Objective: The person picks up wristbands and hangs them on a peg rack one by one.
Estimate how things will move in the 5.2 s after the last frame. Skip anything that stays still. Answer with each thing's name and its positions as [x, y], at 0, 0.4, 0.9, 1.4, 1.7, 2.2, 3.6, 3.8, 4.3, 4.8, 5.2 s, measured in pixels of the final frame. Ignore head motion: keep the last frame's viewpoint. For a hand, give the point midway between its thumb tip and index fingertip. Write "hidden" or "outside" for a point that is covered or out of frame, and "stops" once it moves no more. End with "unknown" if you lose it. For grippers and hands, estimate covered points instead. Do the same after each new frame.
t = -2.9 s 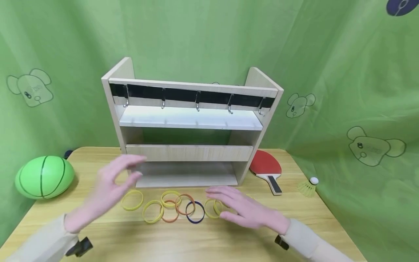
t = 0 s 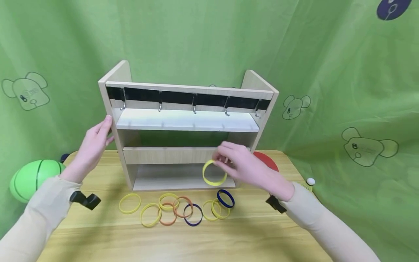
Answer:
yellow wristband: [215, 173] [182, 142] [138, 121] [129, 120] [126, 122] stops
right hand: [224, 163] [192, 130] [148, 107] [138, 105] [138, 106] [139, 102] [233, 185] [241, 189] [242, 193] [243, 193] [241, 189]

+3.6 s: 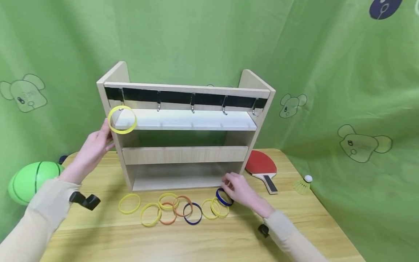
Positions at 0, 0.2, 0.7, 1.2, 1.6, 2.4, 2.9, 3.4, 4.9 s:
blue wristband: [225, 197] [225, 197] [227, 196] [228, 200] [224, 197] [197, 151] [164, 121] [161, 118] [160, 118]
left hand: [124, 122] [126, 126] [128, 134] stops
right hand: [232, 183] [240, 187] [241, 191] [242, 191] [239, 187] [214, 143] [181, 110] [175, 108] [231, 195]

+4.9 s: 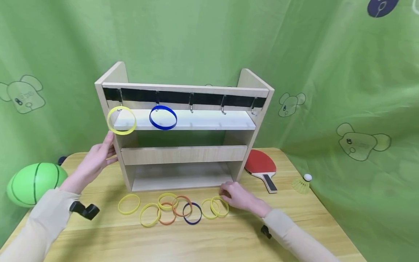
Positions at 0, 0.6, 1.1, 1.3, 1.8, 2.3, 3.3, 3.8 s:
yellow wristband: [219, 207] [220, 205] [216, 193] [213, 179] [204, 136] [196, 118] [190, 122] [190, 122]
right hand: [231, 194] [231, 193] [228, 183] [224, 172] [218, 126] [210, 109] [220, 149] [223, 192]

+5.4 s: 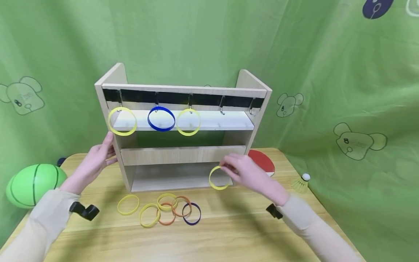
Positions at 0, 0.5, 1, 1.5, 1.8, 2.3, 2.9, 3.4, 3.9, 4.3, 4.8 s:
yellow wristband: [220, 178] [222, 134] [223, 123] stops
orange wristband: [181, 206] [181, 206] [181, 206] [181, 206] [181, 206] [181, 206] [182, 207] [185, 207] [204, 186] [231, 156] [252, 125]
right hand: [230, 168] [237, 124] [236, 113] [240, 123] [224, 162] [204, 197] [196, 199] [197, 194] [215, 176] [244, 146] [267, 116]

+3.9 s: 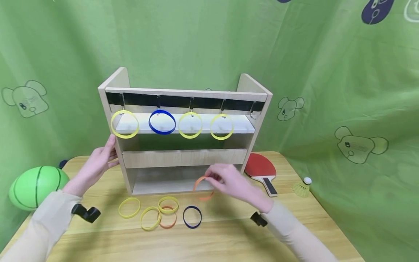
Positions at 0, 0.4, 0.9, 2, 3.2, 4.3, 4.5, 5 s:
orange wristband: [204, 188] [232, 159] [252, 128] stops
blue wristband: [192, 217] [192, 217] [192, 217] [192, 217] [193, 217] [170, 171] [155, 156] [123, 126]
right hand: [215, 179] [245, 148] [267, 119] [234, 178] [207, 208] [180, 161] [165, 146] [135, 114]

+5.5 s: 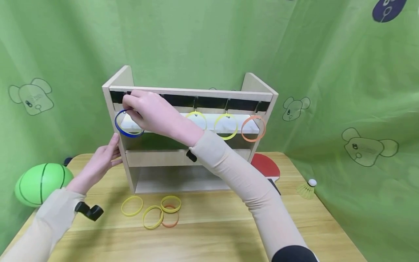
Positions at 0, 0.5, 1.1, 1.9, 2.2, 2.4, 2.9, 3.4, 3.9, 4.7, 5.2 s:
yellow wristband: [171, 204] [171, 204] [171, 204] [171, 204] [171, 204] [174, 204] [172, 181] [166, 132] [163, 122] stops
right hand: [140, 111] [150, 130] [185, 193] [188, 199] [187, 194] [187, 191] [185, 170] [181, 119] [177, 110] [185, 165] [187, 204]

